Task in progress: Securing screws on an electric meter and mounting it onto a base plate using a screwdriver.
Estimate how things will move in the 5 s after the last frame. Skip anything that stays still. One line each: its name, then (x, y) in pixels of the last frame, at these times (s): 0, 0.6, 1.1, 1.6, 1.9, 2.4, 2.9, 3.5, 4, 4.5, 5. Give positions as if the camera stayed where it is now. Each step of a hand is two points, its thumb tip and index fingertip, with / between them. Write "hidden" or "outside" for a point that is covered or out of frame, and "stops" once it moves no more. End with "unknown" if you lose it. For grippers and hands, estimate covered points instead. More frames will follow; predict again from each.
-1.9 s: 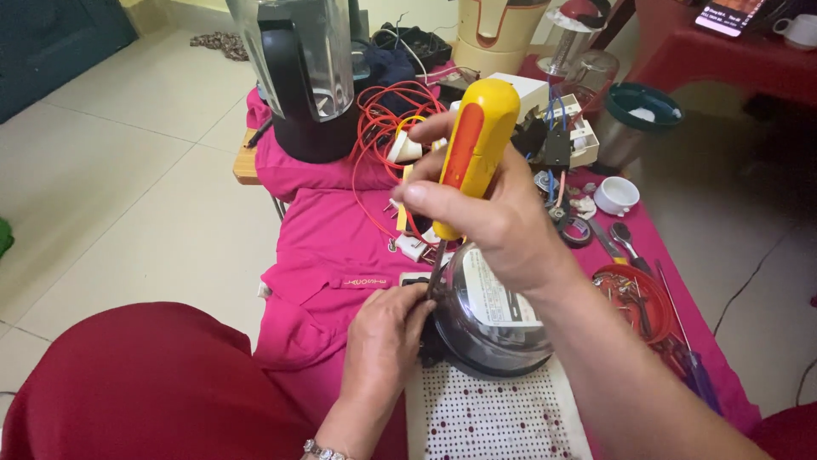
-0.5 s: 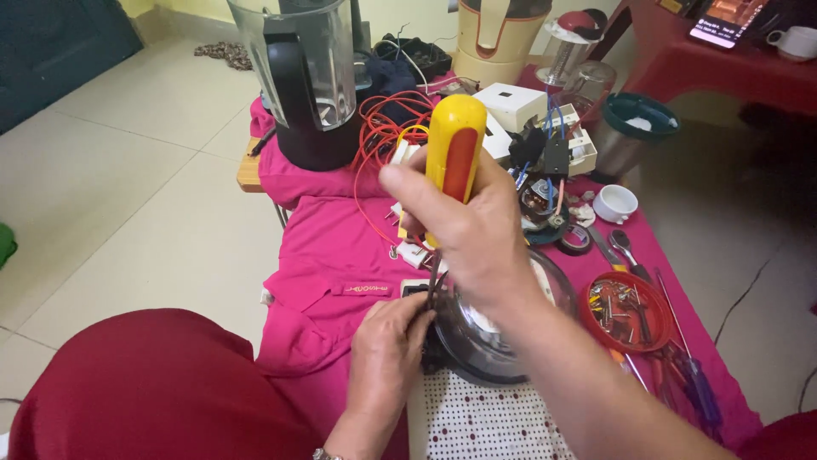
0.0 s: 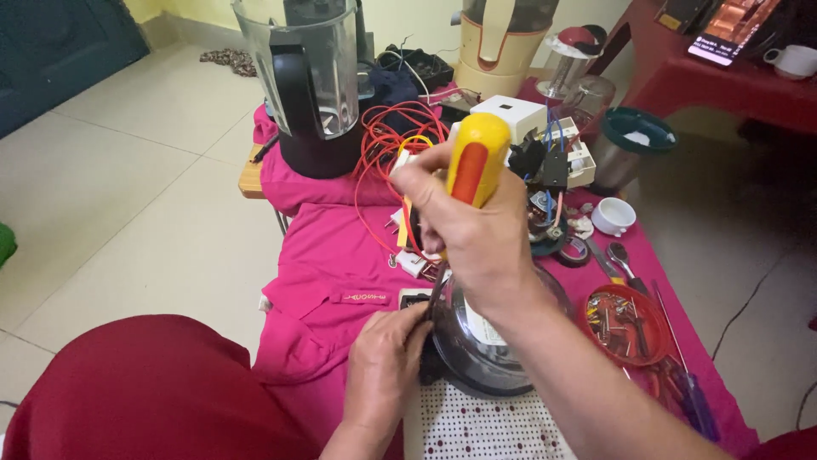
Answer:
yellow and red handled screwdriver: (466, 198) (458, 196) (450, 204) (442, 205) (441, 210) (474, 200) (454, 199) (419, 228) (406, 233) (406, 219) (428, 211)
left hand: (426, 331)/(430, 307) (426, 330)/(430, 306) (425, 330)/(427, 307) (426, 328)/(426, 306) (428, 331)/(434, 307) (424, 334)/(433, 307) (426, 331)/(431, 312) (424, 332)/(428, 315) (424, 337)/(422, 323) (423, 335)/(426, 325) (421, 331)/(425, 316)
right hand: (407, 178)/(410, 175) (422, 206)/(391, 108) (398, 205)/(404, 189) (398, 201)/(384, 182) (391, 210)/(388, 167) (421, 166)/(433, 174) (423, 204)/(386, 126) (379, 250)/(377, 234) (353, 231)/(367, 215) (346, 214)/(332, 179) (396, 198)/(382, 161)

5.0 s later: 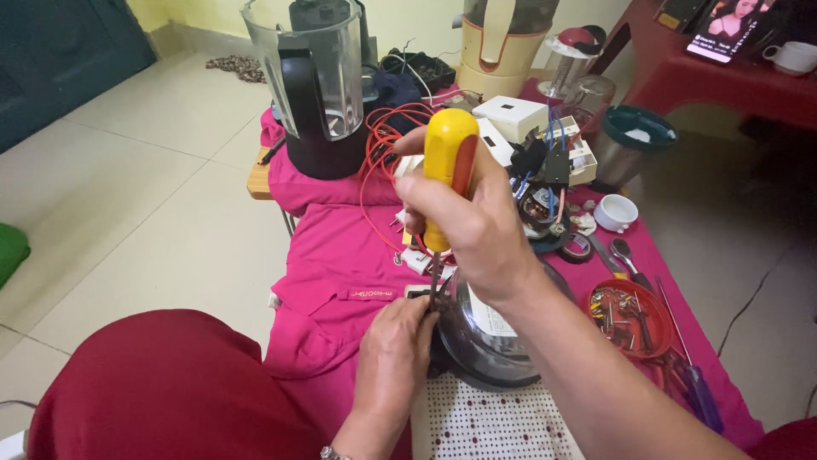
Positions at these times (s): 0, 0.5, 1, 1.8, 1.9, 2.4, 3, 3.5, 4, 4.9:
yellow and red handled screwdriver: (443, 199) (458, 197) (453, 201) (444, 211) (451, 205) (484, 191) (448, 198) (455, 207) (454, 207) (462, 207)
right hand: (413, 186)/(399, 152) (416, 169)/(432, 158) (409, 189)/(422, 184) (406, 212)/(389, 187) (414, 198)/(389, 125) (442, 154)/(458, 159) (403, 192)/(385, 179) (413, 201)/(389, 113) (402, 180)/(406, 174) (411, 172)/(426, 171)

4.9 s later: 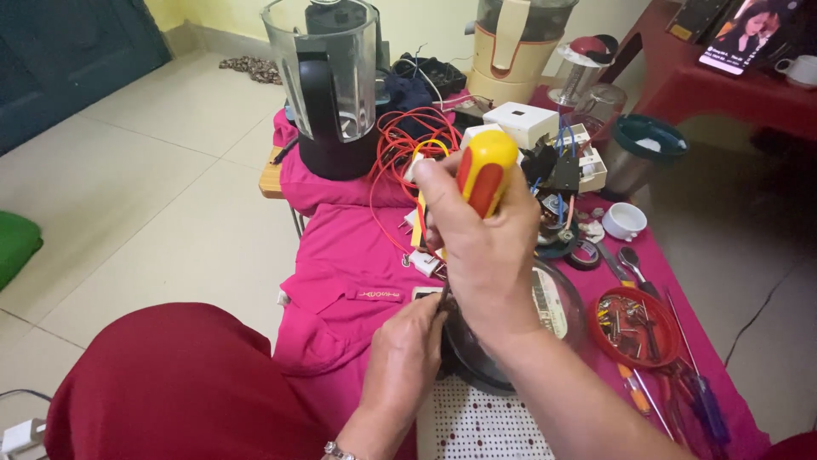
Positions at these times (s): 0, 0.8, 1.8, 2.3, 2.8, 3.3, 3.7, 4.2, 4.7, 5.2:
yellow and red handled screwdriver: (476, 207) (448, 211) (514, 195) (440, 201) (632, 178) (813, 270) (783, 253) (766, 230) (760, 215) (720, 206)
left hand: (443, 323)/(449, 305) (438, 323)/(445, 301) (438, 336)/(435, 313) (438, 337)/(439, 321) (440, 326)/(446, 315) (450, 312)/(445, 304) (581, 308)/(573, 285) (626, 306)/(633, 284) (645, 299)/(643, 289) (647, 295)/(641, 284)
right hand: (427, 172)/(441, 171) (398, 203)/(402, 175) (480, 154)/(494, 159) (410, 214)/(409, 176) (649, 129)/(667, 115) outside (792, 215)/outside (754, 201)/(785, 182) (739, 193)/(765, 167) (682, 190)/(724, 169)

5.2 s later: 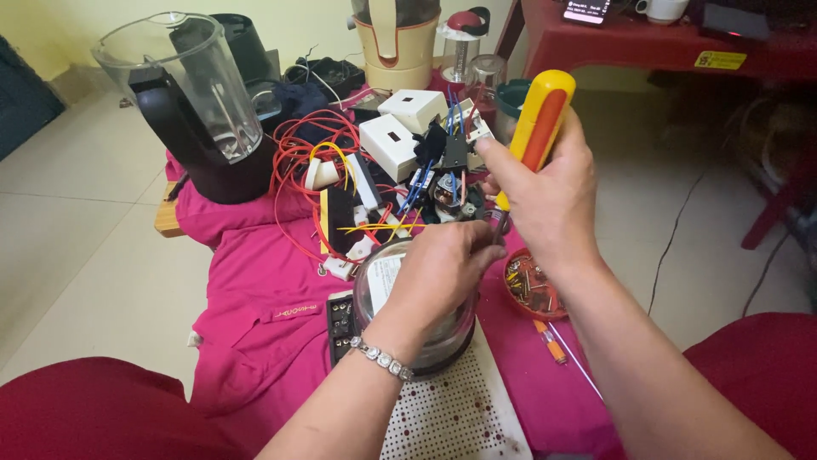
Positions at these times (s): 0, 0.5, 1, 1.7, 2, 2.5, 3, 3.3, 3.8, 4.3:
yellow and red handled screwdriver: (525, 157) (505, 163) (510, 171) (506, 168) (505, 173) (507, 176) (506, 175) (505, 182) stops
left hand: (496, 255)/(495, 245) (488, 253)/(491, 247) (487, 255)/(495, 248) (492, 259)/(495, 249) (485, 260)/(493, 258) (483, 266)/(491, 259) stops
right hand: (488, 149)/(520, 120) (489, 190)/(492, 135) (503, 208)/(481, 150) (487, 215)/(494, 163) (496, 226)/(477, 154) (481, 224)/(486, 170) (474, 221)/(499, 157) (493, 228)/(471, 186) (489, 230)/(476, 150) (470, 182)/(434, 138)

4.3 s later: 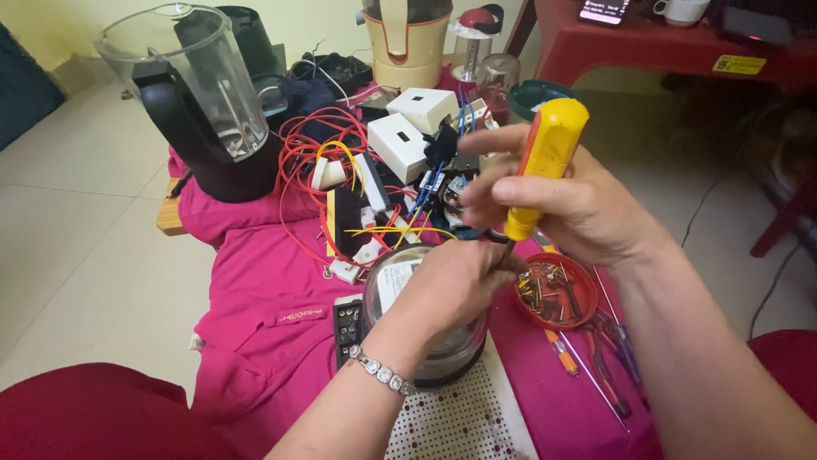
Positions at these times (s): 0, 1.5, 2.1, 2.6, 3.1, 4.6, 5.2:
right hand: (505, 191)/(466, 143) (490, 170)/(491, 159) (483, 207)/(511, 186) (499, 228)/(481, 172) (510, 203)/(488, 103) (498, 180)/(468, 130) (488, 158)/(497, 165)

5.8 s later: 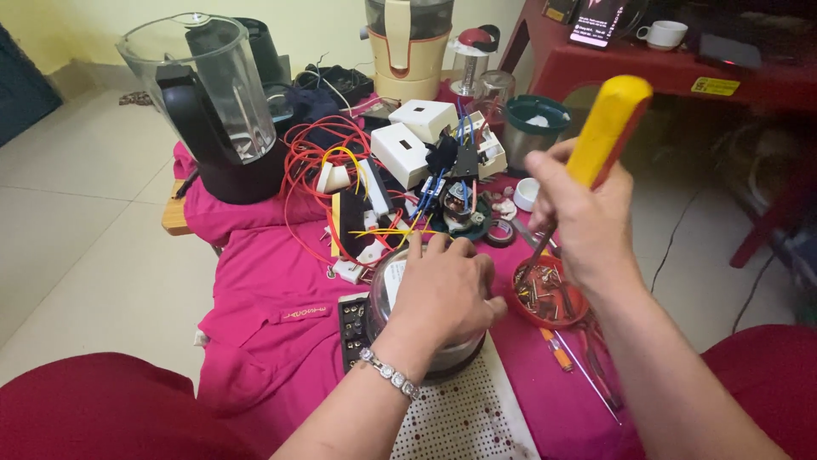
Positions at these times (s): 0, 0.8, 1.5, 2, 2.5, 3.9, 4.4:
yellow and red handled screwdriver: (582, 179) (506, 195) (376, 201) (371, 199) (316, 218) (290, 222) (255, 208)
left hand: (500, 302)/(484, 283) (336, 324)/(349, 329) (346, 330)/(356, 328) (347, 331)/(355, 330) (345, 331)/(354, 329) (347, 331)/(343, 322) (349, 325)/(343, 317)
right hand: (537, 154)/(545, 162) (512, 143)/(495, 160) (336, 192)/(342, 194) (331, 189)/(339, 190) (283, 251)/(275, 241) (259, 245)/(253, 208) (195, 188)/(205, 170)

